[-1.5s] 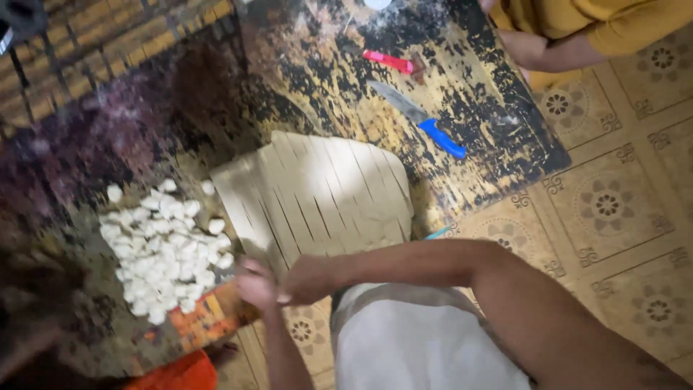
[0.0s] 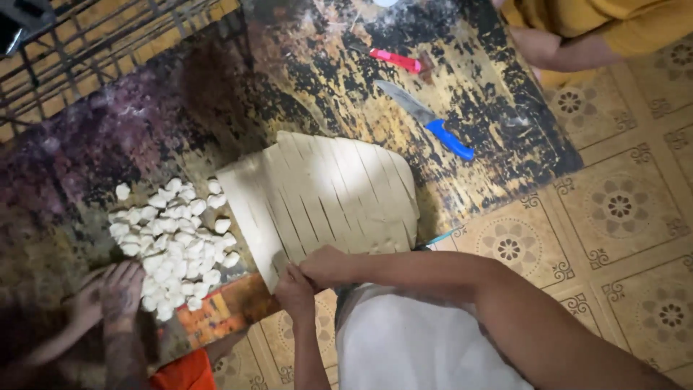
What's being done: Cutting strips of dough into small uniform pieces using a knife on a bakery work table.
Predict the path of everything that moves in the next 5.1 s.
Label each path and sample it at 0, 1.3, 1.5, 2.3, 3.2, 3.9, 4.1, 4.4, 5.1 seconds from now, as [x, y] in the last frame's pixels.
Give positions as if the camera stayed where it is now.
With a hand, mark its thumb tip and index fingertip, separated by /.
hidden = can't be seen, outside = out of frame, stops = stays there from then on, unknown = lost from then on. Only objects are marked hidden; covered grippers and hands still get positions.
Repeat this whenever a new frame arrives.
long dough strip: [246, 224] [207, 237] [200, 229] [291, 286] [343, 212] [348, 217] [342, 208] [341, 208] [344, 215]
left hand: [290, 268]/[297, 279] [210, 190]/[211, 175] [211, 233]/[203, 227] [264, 319]/[263, 315] [274, 277]/[244, 269] [263, 273]/[240, 272] [299, 278]/[303, 270] [268, 271]/[283, 287] [266, 273]/[279, 284]
right hand: [306, 291]/[309, 279] [233, 273]/[237, 267] [244, 258]/[245, 248] [308, 266]/[305, 258] [288, 280]/[276, 260] [280, 303]/[284, 280] [308, 292]/[298, 276] [300, 300]/[308, 290] [303, 307]/[311, 295]

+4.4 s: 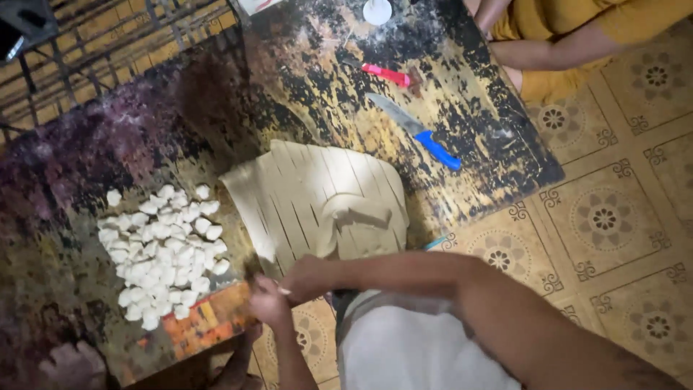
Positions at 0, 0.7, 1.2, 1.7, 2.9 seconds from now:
long dough strip: [329, 216] [332, 223] [334, 221] [337, 228] [345, 241]
left hand: [257, 279]/[271, 295] [255, 281]/[268, 292] [281, 278]/[296, 296] [282, 275]/[283, 264] [243, 270]/[228, 276]
right hand: [288, 306]/[296, 297] [290, 313]/[299, 302] [304, 292]/[300, 285] [287, 276]/[279, 271] [277, 292]/[267, 277]

